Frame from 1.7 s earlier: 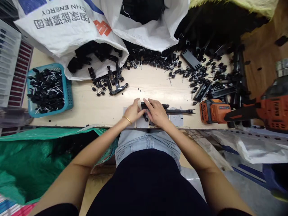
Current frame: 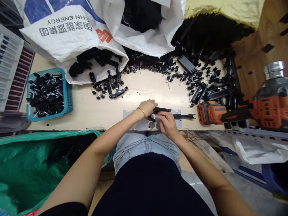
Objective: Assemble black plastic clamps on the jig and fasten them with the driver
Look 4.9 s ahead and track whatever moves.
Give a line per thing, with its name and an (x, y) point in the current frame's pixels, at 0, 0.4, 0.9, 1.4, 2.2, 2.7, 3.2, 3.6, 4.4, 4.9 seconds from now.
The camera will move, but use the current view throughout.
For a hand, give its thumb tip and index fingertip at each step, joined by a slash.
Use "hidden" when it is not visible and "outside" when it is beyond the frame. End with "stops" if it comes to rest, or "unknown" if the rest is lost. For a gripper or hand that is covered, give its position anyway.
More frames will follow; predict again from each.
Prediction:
black folding clamp arm assembly: (166, 112) (168, 114) (163, 110) (158, 115) (160, 116) (158, 119) (157, 118) (161, 122) (158, 119) (155, 116)
left hand: (151, 110)/(157, 106) (156, 123)/(157, 122) (160, 127)/(157, 120) (148, 114)/(158, 122) (149, 111)/(159, 112) (151, 117)/(158, 114) (146, 117)/(157, 116) (152, 128)/(156, 124) (146, 119)/(157, 120) (147, 117)/(157, 118)
right hand: (161, 121)/(154, 116) (181, 106)/(170, 109) (162, 100)/(160, 112) (160, 101)/(159, 111) (159, 101)/(158, 111) (160, 103)/(158, 114) (157, 102)/(155, 114) (159, 112)/(158, 123) (152, 107)/(153, 119) (149, 104)/(153, 117)

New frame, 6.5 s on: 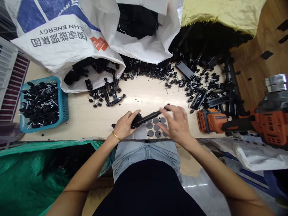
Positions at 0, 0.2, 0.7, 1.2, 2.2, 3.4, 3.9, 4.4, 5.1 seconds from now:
black folding clamp arm assembly: (143, 119) (145, 134) (139, 152) (153, 143) (147, 89) stops
flat black slotted arm section: (185, 70) (185, 70) (185, 70) (185, 70) (178, 90) (154, 110) (162, 110) (149, 116) (150, 114)
short black ball-end link: (117, 101) (117, 101) (117, 101) (117, 101) (120, 98) (131, 113) (138, 115) (142, 115) (143, 114)
left hand: (137, 124)/(140, 110) (136, 134)/(146, 123) (133, 169)/(138, 146) (155, 152)/(154, 125) (119, 102)/(118, 97) (133, 115)/(133, 108) (140, 116)/(141, 111) (145, 115)/(144, 111) (146, 115)/(144, 110)
right hand: (157, 121)/(159, 110) (157, 136)/(158, 132) (140, 167)/(153, 166) (150, 118)/(139, 114) (176, 96)/(180, 88) (160, 104)/(164, 103) (159, 115)/(162, 107) (151, 120)/(149, 109) (151, 119)/(148, 108)

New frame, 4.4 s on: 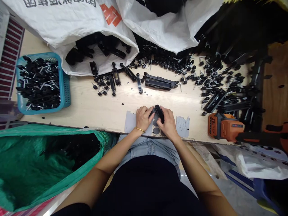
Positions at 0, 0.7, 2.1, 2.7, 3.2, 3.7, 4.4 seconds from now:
flat black slotted arm section: (159, 113) (161, 112) (165, 109) (167, 105) (168, 107) (162, 107) (158, 108)
short black ball-end link: (152, 112) (154, 110) (159, 106) (160, 104) (155, 114) (149, 125) (152, 128)
long black forked arm: hidden hidden hidden hidden hidden (234, 57) (180, 106)
left hand: (154, 111)/(153, 106) (155, 112)/(153, 106) (157, 106)/(157, 102) (158, 109)/(160, 103) (150, 111)/(154, 102) (155, 113)/(154, 111) (153, 109)/(152, 107)
right hand: (159, 118)/(159, 106) (160, 117)/(159, 104) (161, 117)/(161, 102) (161, 117)/(163, 101) (190, 87)/(190, 82) (233, 72)/(232, 74) (191, 110)/(189, 115)

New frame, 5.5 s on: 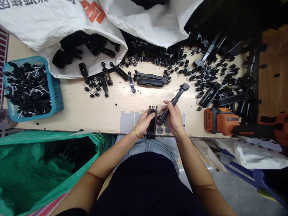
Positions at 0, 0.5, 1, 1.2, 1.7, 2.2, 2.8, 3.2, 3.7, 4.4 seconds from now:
flat black slotted arm section: (152, 120) (154, 121) (152, 128) (151, 126) (151, 124) (149, 124) (150, 129) (148, 123) (146, 126) (148, 131)
short black ball-end link: hidden (157, 143) (156, 151) (155, 148) (156, 148) (152, 149) (151, 152) (154, 150) (154, 149) (157, 153)
long black forked arm: (173, 103) (172, 105) (166, 108) (168, 109) (167, 109) (170, 106) (170, 110) (169, 109) (167, 107) (159, 109)
left hand: (155, 112)/(157, 111) (156, 124)/(158, 118) (153, 130)/(154, 122) (152, 128)/(154, 121) (153, 127)/(155, 123) (152, 126)/(154, 120) (151, 130)/(153, 123) (153, 126)/(154, 122) (149, 128)/(151, 122) (149, 133)/(151, 122)
right hand: (169, 102)/(166, 103) (170, 99)/(165, 111) (163, 103)/(161, 116) (166, 104)/(162, 117) (165, 104)/(162, 116) (167, 102)/(163, 114) (168, 108)/(163, 119) (166, 106)/(161, 118) (162, 106)/(159, 118) (157, 104)/(154, 116)

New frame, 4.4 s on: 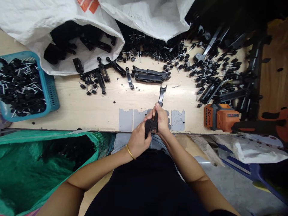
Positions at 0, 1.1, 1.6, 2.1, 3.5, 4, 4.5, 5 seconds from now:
flat black slotted arm section: (148, 128) (152, 110) (153, 111) (153, 111) (144, 108) (143, 108) (144, 107) (144, 106)
short black ball-end link: (157, 151) hidden hidden hidden (134, 117) (133, 116) stops
long black forked arm: (159, 106) (166, 114) (170, 114) (173, 112) (164, 114) (167, 112) stops
black knob screw: hidden hidden hidden hidden (131, 60) (124, 105) (129, 103) (129, 103)
left hand: (149, 131)/(151, 120) (148, 108)/(154, 107) (149, 109)/(154, 107) (149, 109)/(154, 107) (127, 65)/(129, 61) (123, 106)/(126, 104) (129, 107)/(133, 105) (129, 104)/(133, 102)
right hand: (157, 101)/(154, 113) (175, 110)/(175, 115) (156, 116)/(156, 107) (155, 117)/(155, 108) (164, 105)/(167, 103) (156, 110)/(155, 109) (155, 110)/(154, 108) (157, 116)/(155, 106)

